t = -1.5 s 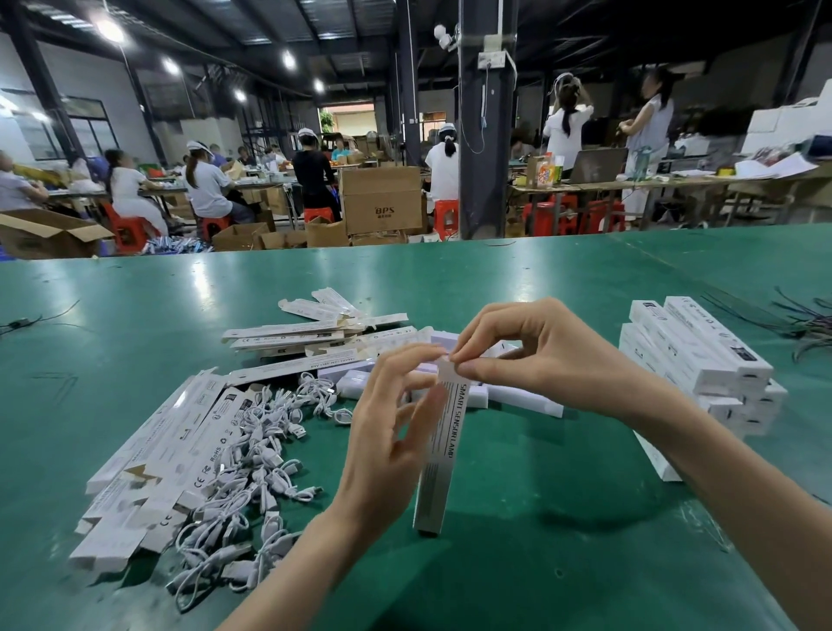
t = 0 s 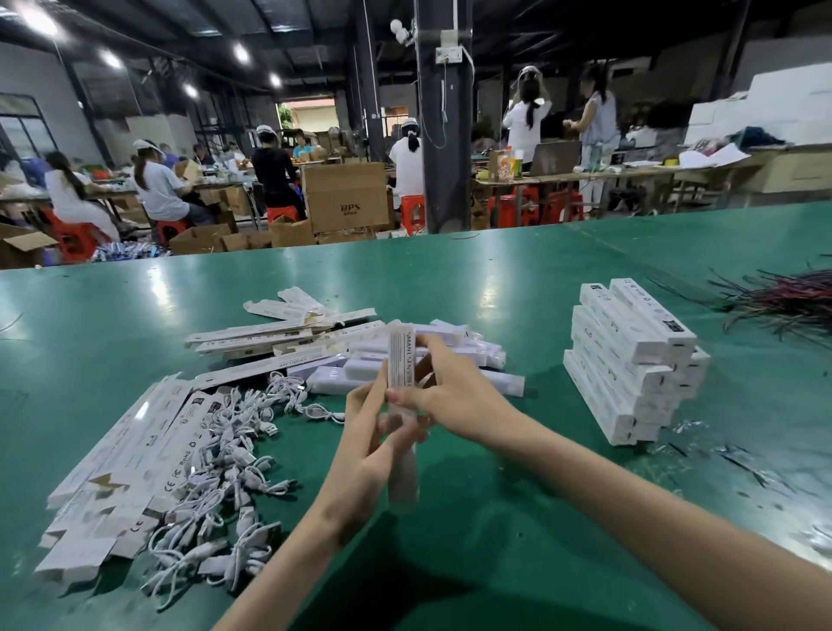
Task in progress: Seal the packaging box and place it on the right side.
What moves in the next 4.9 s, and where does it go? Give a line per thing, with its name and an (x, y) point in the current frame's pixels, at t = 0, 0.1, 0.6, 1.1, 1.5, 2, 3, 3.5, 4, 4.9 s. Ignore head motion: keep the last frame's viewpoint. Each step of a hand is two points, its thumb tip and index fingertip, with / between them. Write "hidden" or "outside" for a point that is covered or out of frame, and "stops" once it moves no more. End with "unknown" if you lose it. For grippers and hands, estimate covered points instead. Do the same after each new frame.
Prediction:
white packaging box: (403, 414) (424, 380) (590, 407) (572, 385) (567, 378) (604, 404) stops
white packaging box: hidden hidden hidden hidden hidden hidden (244, 332) (460, 407) (468, 417) (492, 417)
left hand: (428, 423)/(410, 366) (426, 425)/(413, 367) (450, 456)/(445, 408) (447, 456)/(442, 413) (435, 452)/(433, 416) (291, 374)/(305, 342) (237, 334)/(254, 323) (418, 389)/(421, 363) (436, 428)/(436, 396) (453, 395)/(448, 337)
right hand: (386, 390)/(395, 350) (403, 354)/(412, 324) (533, 365)/(532, 358) (543, 410)/(535, 392) (541, 407)/(543, 394) (558, 405)/(545, 390) (544, 393)/(538, 381) (473, 415)/(476, 359) (443, 427)/(442, 405) (483, 392)/(468, 337)

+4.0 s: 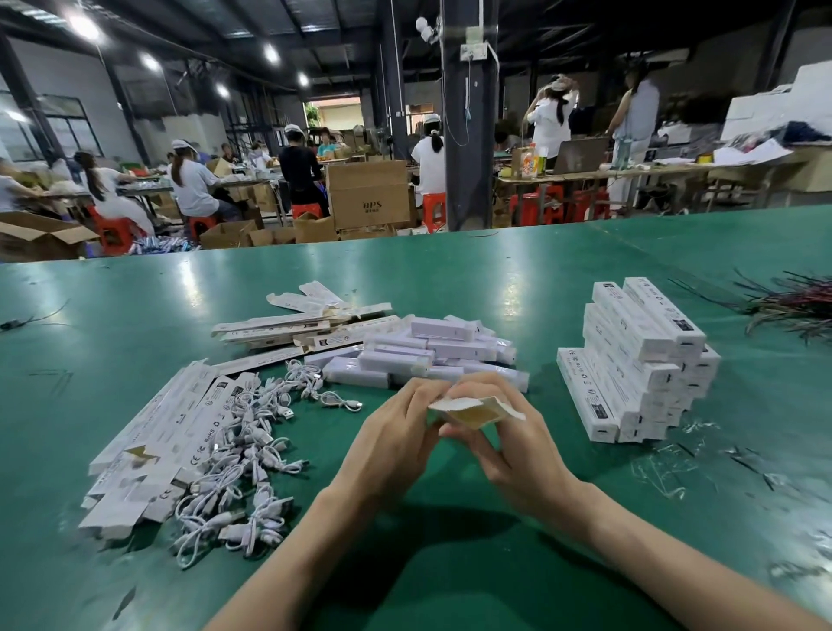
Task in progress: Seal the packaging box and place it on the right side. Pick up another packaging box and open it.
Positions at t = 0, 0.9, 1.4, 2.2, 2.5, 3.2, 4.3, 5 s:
white packaging box: (471, 407) (490, 405) (495, 421) (487, 412) (488, 415) (488, 420) (493, 384) (484, 392)
left hand: (441, 417)/(442, 386) (453, 382)/(449, 327) (443, 362)/(448, 360) (436, 374)/(440, 375) (440, 380)/(438, 391) (446, 390)/(444, 393) (370, 381)/(384, 364) (389, 360)/(407, 342)
right hand: (446, 415)/(445, 393) (483, 381)/(469, 328) (474, 405)/(446, 356) (471, 408)/(452, 353) (474, 413)/(452, 359) (459, 412)/(443, 369) (469, 397)/(499, 332) (458, 408)/(483, 353)

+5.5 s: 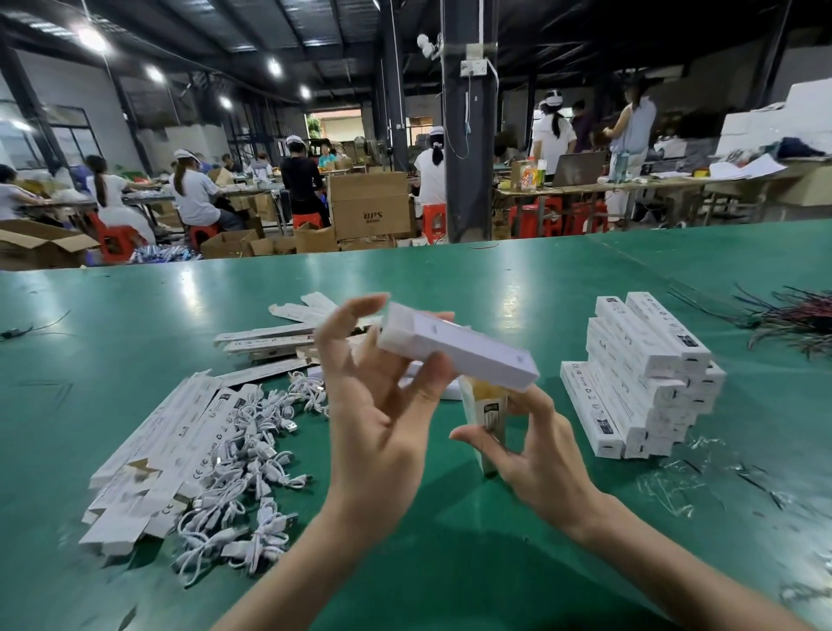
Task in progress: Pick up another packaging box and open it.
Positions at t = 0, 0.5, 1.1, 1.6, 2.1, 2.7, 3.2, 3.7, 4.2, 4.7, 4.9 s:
white bar lamp: (458, 347) (445, 363) (476, 355) hidden hidden hidden hidden hidden hidden hidden hidden
coiled white USB cable: hidden hidden hidden hidden hidden (331, 422) (366, 416) (385, 407) (395, 411) (449, 423) (442, 424)
left hand: (442, 358)/(388, 299) (414, 366)/(403, 319) (456, 356)/(468, 317) (479, 396)/(469, 395) (325, 375)/(344, 368) (346, 418)/(338, 409) (374, 401)/(369, 395) (399, 417)/(402, 378) (405, 417)/(412, 407) (445, 417)/(454, 370) (444, 423)/(436, 396)
right hand: (452, 435)/(499, 369) (452, 432)/(492, 366) (452, 432)/(490, 365) (456, 424)/(490, 365) (461, 429)/(500, 369) (453, 435)/(487, 376) (451, 440)/(491, 378) (451, 436)/(489, 377) (450, 438)/(489, 379) (447, 427)/(461, 379) (443, 431)/(449, 388)

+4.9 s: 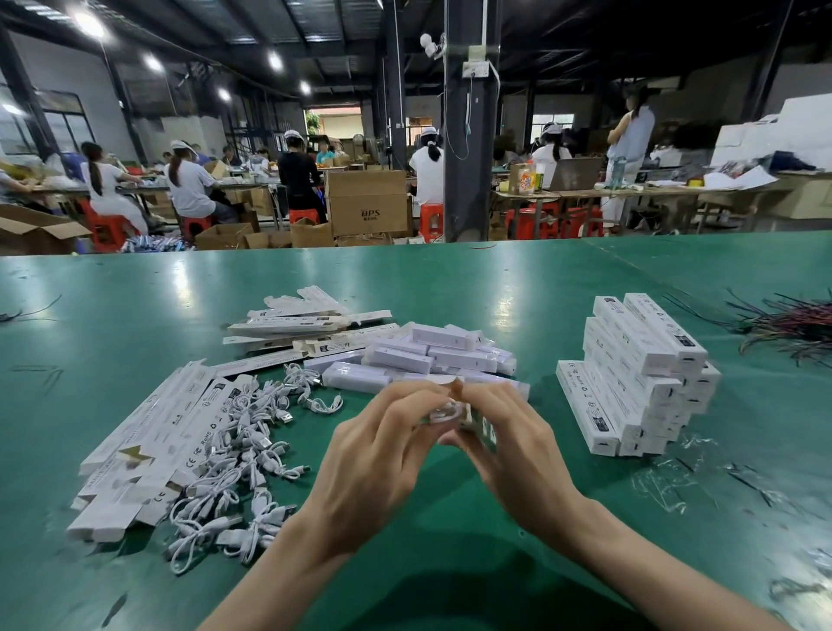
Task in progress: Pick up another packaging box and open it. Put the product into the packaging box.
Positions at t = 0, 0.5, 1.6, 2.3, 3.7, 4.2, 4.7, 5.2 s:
white packaging box: (476, 420) (469, 424) (476, 445) (506, 493) (555, 364) (581, 385) (592, 401) (592, 401)
left hand: (446, 412)/(439, 385) (443, 406)/(442, 386) (445, 401)/(428, 363) (430, 407)/(440, 400) (402, 406)/(415, 389) (336, 311)/(357, 295) (282, 284)/(304, 271) (332, 300)/(330, 302)
right hand: (443, 423)/(451, 379) (444, 431)/(447, 384) (438, 427)/(454, 369) (441, 440)/(441, 404) (569, 378)/(542, 352) (554, 411)/(546, 386) (368, 411)/(367, 415) (379, 393)/(370, 406)

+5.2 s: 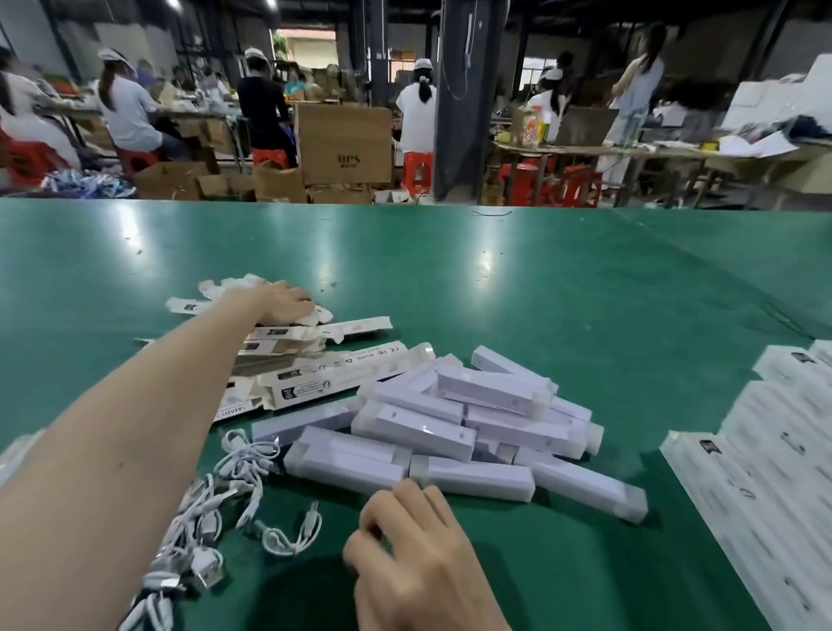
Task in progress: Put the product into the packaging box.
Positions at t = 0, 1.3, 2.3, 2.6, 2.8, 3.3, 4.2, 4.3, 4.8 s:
white packaging box: hidden (194, 371) (492, 530) outside outside outside outside outside outside
pile of flat white boxes: (279, 332) (170, 422) (163, 433) stops
left hand: (303, 294)/(300, 292) (217, 378)/(218, 372) (528, 574)/(457, 432) outside/(584, 570) outside outside outside/(499, 553) outside/(491, 554) outside/(535, 619)
right hand: (393, 534)/(377, 562) (390, 550)/(386, 567) (511, 627)/(533, 514) outside outside outside outside/(529, 616) outside/(519, 573) outside/(529, 623)

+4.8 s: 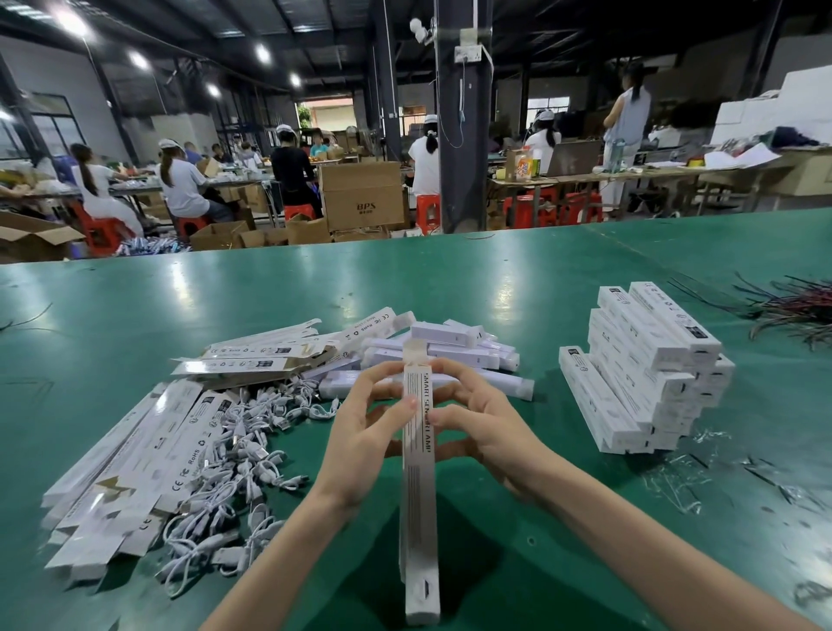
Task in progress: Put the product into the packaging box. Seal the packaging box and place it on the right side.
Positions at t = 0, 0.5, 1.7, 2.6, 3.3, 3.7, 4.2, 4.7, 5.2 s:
white packaging box: (419, 484) (426, 520) (489, 525) (423, 408) (379, 401) (374, 400) (379, 419) (379, 407) (379, 407)
white bar lamp: (499, 384) (499, 384) (499, 384) (499, 384) (492, 378) (440, 277) (408, 339) (423, 326) (396, 350)
left hand: (417, 401)/(417, 370) (404, 386)/(412, 409) (417, 416)/(404, 426) (445, 453)/(428, 381) (410, 411)/(390, 387) (402, 406)/(358, 351) (399, 406)/(355, 360) (401, 405)/(360, 368) (404, 404)/(358, 369)
right hand: (422, 417)/(413, 370) (405, 449)/(408, 410) (421, 447)/(416, 412) (432, 421)/(419, 384) (517, 382)/(510, 365) (489, 251)/(471, 244) (443, 303)/(419, 299) (460, 296)/(436, 294) (469, 339)/(399, 328)

